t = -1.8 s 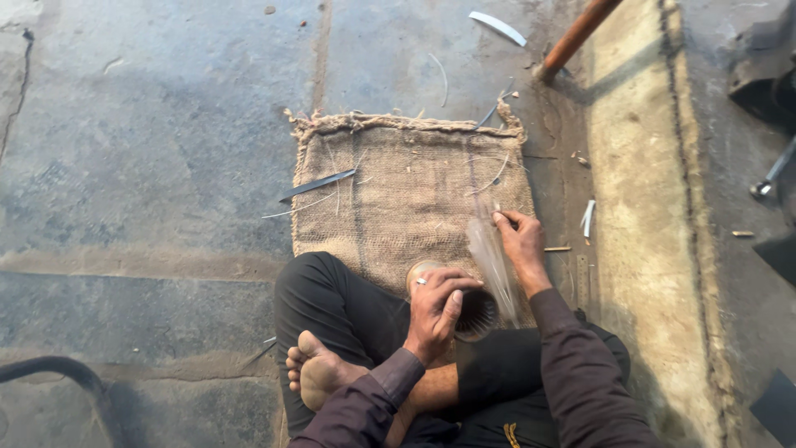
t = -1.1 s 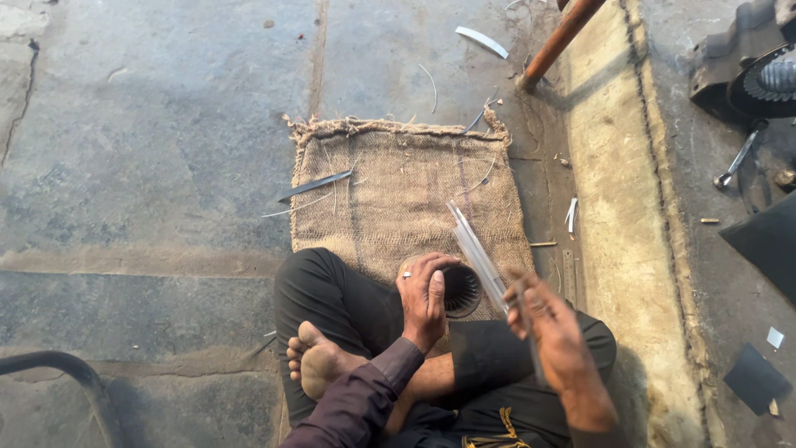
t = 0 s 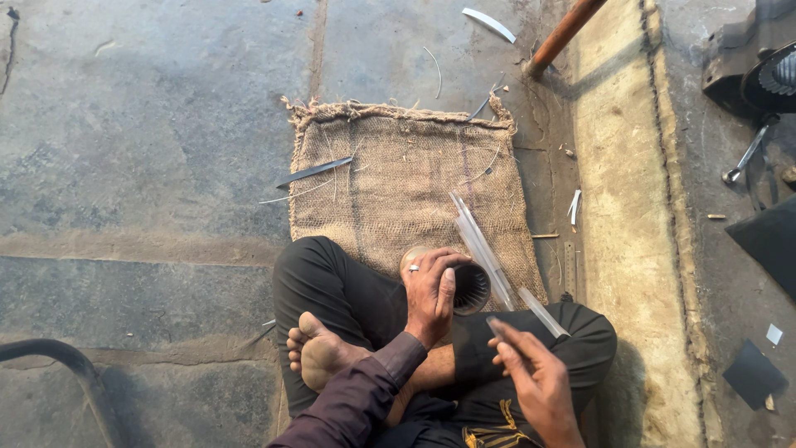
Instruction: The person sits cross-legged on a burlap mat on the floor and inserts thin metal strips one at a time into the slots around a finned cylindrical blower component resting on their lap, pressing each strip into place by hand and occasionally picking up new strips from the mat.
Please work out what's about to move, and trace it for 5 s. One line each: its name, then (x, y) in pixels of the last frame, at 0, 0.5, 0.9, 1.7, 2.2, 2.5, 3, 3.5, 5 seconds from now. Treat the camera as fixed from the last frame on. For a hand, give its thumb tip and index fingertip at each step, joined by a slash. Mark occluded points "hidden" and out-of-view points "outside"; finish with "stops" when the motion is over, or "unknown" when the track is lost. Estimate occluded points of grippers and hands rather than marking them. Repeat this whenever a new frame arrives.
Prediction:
thin translucent strip: (512, 342) (548, 361) (547, 364) (503, 392) (504, 396) (511, 391) (524, 351) (519, 334) (575, 362)
left hand: (451, 270)/(465, 260) (468, 285)/(482, 272) (476, 293)/(489, 280) (469, 286)/(484, 274) (467, 285)/(481, 273) (467, 284)/(482, 272) (468, 284)/(483, 272) (473, 287)/(487, 274) (485, 293)/(496, 280)
right hand: (502, 348)/(495, 321) (494, 329)/(497, 311) (493, 333)/(496, 310) (497, 350)/(484, 337) (492, 349)/(487, 325) (510, 342)/(495, 322) (506, 341)/(510, 321) (501, 332)/(501, 307) (502, 322)/(503, 315)

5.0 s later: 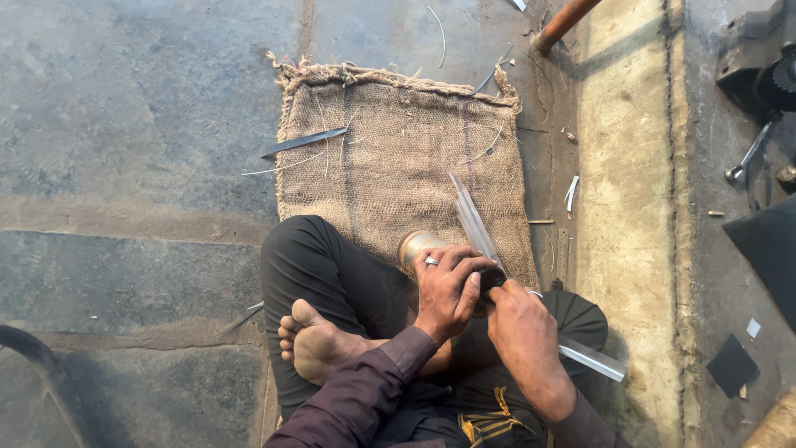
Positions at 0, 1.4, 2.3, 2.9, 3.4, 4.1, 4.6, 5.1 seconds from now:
thin translucent strip: (560, 345) (557, 334) (526, 326) (510, 321) (487, 307) (475, 306) (468, 306) (460, 312)
left hand: (478, 276)/(490, 263) (484, 274)/(496, 261) (470, 266)/(484, 254) (464, 267)/(479, 255) (460, 266)/(476, 255) (452, 265)/(468, 255) (450, 268)/(466, 257) (448, 271)/(463, 260)
right hand: (491, 304)/(492, 297) (494, 310)/(493, 307) (538, 352)/(538, 333) (525, 344)/(526, 334) (507, 333)/(522, 288) (485, 315)/(487, 303) (477, 313)/(490, 276) (463, 317)/(473, 279)

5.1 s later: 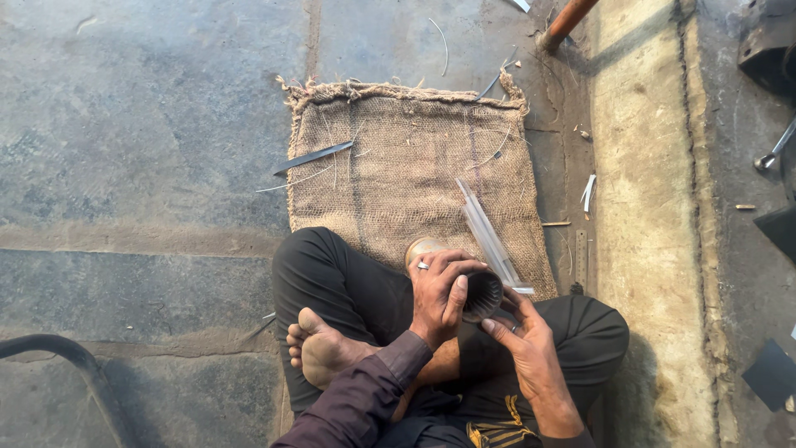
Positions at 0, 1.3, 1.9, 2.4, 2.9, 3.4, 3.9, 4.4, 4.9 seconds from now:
slotted metal cylinder: (459, 280) (451, 248) (445, 247) (454, 264) (467, 271) stops
thin translucent strip: hidden hidden (509, 291) (539, 341) (593, 352) (593, 345) (590, 335) (581, 334) (578, 329)
left hand: (464, 279)/(480, 267) (430, 226)/(445, 216) (445, 207)/(462, 207) (448, 226)/(479, 239) (480, 247)/(509, 259) (491, 254)/(517, 264) (496, 259)/(520, 268) stops
right hand: (486, 325)/(496, 286) (448, 285)/(444, 270) (490, 310)/(500, 273) (502, 316)/(501, 290) (509, 316)/(511, 305) (516, 310)/(518, 305) (520, 314)/(513, 301) (513, 306)/(510, 298) (516, 314)/(516, 314)

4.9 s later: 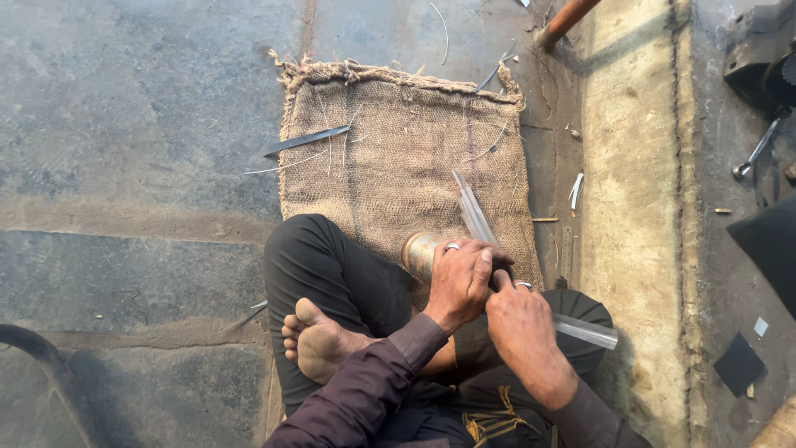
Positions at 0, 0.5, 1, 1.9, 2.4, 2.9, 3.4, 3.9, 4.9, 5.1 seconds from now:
slotted metal cylinder: (458, 264) (457, 267) (454, 266) (451, 267) (448, 273) stops
thin translucent strip: (557, 322) (534, 327) (497, 307) (484, 305) (475, 312) (468, 318) (464, 319) hidden hidden hidden
left hand: (486, 252)/(509, 261) (476, 253)/(501, 261) (469, 245)/(495, 257) (464, 247)/(489, 258) (450, 257)/(479, 263) (447, 265)/(475, 268) (446, 266)/(474, 270) (447, 266)/(473, 269) (446, 267)/(473, 269) (442, 260)/(471, 265)
right hand: (499, 307)/(499, 307) (544, 355)/(553, 306) (504, 324)/(510, 315) (488, 314)/(491, 305) (490, 321)/(493, 285) (477, 324)/(481, 290) (472, 321)/(477, 290) (470, 320)/(477, 288) stops

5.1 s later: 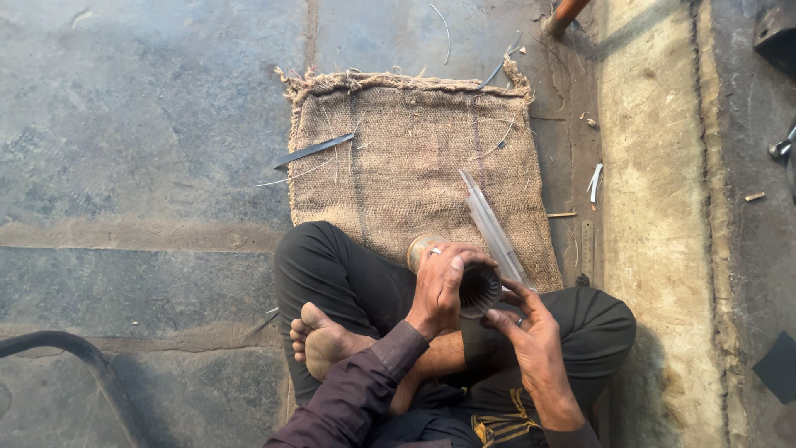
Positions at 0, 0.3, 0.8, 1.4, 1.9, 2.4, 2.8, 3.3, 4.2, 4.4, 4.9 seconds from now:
slotted metal cylinder: (460, 276) (456, 260) (450, 209) (462, 261) (468, 263) (475, 264) stops
thin translucent strip: (523, 290) (523, 290) (484, 283) (533, 310) (570, 342) (584, 332) (584, 328) (585, 332) (575, 323) (574, 318) (565, 329)
left hand: (456, 260)/(488, 264) (430, 224)/(471, 232) (407, 146)/(461, 161) (432, 234)/(470, 236) (455, 247)/(488, 243) (487, 257)/(514, 251) stops
right hand: (491, 315)/(501, 283) (585, 260)/(589, 245) (447, 285)/(447, 253) (496, 315)/(492, 299) (507, 304)/(512, 294) (519, 295)/(521, 288) (529, 296)/(524, 286) (528, 296)/(524, 279) (523, 290)/(521, 284) (521, 297)/(517, 289) (525, 321)/(527, 287)

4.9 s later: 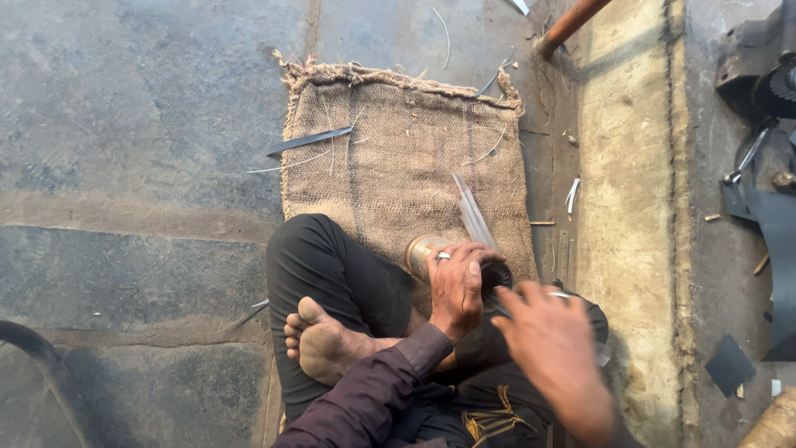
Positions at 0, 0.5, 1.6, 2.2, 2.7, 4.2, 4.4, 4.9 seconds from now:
slotted metal cylinder: (461, 268) (456, 268) (448, 276) (451, 276) (449, 275) (449, 279) (449, 278) (442, 284)
thin translucent strip: (553, 330) (526, 324) (508, 331) (494, 328) (490, 322) (475, 314) (468, 311) (458, 318)
left hand: (475, 264)/(498, 257) (449, 254)/(478, 251) (439, 266)/(468, 262) (445, 267)/(472, 261) (442, 266)/(470, 261) (443, 272)/(470, 265) (440, 273)/(470, 268) (424, 278)/(458, 274)
right hand: (501, 323)/(504, 291) (518, 344)/(528, 317) (474, 319)/(484, 303) (478, 315)/(485, 305) (479, 319)/(489, 307) (477, 322)/(486, 313) (473, 320)/(480, 313) (461, 327)/(468, 320)

